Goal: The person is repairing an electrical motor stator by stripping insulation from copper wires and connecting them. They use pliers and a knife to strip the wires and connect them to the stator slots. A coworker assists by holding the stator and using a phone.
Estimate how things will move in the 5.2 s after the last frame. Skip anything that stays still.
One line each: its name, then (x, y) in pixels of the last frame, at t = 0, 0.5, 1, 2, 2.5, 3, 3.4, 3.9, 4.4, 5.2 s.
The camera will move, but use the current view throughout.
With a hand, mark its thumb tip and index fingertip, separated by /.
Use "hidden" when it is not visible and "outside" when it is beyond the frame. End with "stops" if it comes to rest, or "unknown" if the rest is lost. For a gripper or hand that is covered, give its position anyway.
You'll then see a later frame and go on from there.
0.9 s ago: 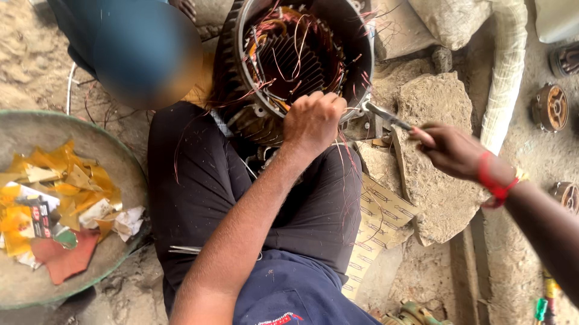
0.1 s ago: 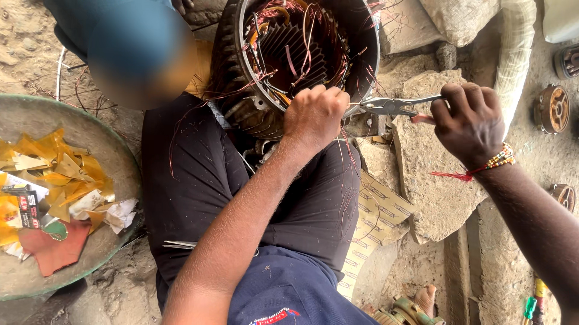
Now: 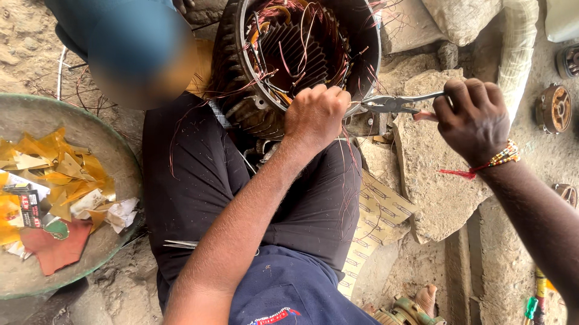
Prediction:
metal pliers: (400, 105) (398, 102) (397, 102) (404, 136) (373, 272) (346, 273) (339, 270) stops
left hand: (332, 102)/(334, 110) (331, 104)/(332, 110) (330, 105)/(331, 110) (349, 104)/(347, 103) (343, 105)/(356, 106) (348, 105)/(354, 102) (334, 108)/(344, 103) (329, 110)/(338, 105) stops
right hand: (418, 113)/(447, 104) (413, 109)/(441, 87) (414, 109)/(444, 99) (422, 176)/(408, 167) (357, 274)/(357, 268) (354, 263)/(354, 266) (399, 156)/(406, 144) (366, 109)/(364, 108) (350, 105)/(355, 108) (345, 114)/(348, 111)

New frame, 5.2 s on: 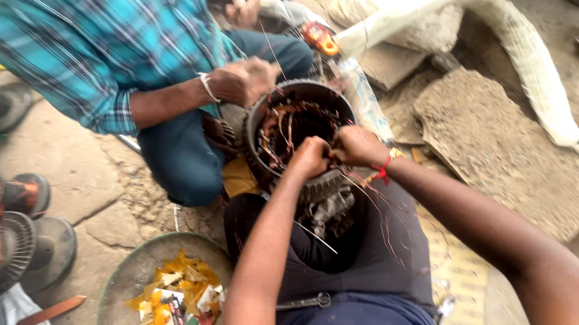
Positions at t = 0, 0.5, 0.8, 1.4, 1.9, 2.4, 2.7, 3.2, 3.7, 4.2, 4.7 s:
left hand: (325, 160)/(331, 152) (326, 157)/(326, 153) (329, 158)/(334, 151) (330, 152)/(339, 144) (304, 170)/(306, 163) (302, 179)/(304, 171) (304, 182)/(306, 175) (305, 182)/(307, 175) (315, 176)/(309, 164) (312, 162)/(296, 144) (303, 158)/(295, 144)
right hand: (334, 155)/(336, 151) (332, 151)/(336, 149) (360, 150)/(358, 141) (452, 252)/(447, 250) (412, 296)/(412, 288) (406, 292)/(406, 283) (404, 296)/(405, 287) (410, 290)/(410, 280) (412, 283)/(412, 275) (414, 285)/(414, 275) (408, 282)/(409, 274)

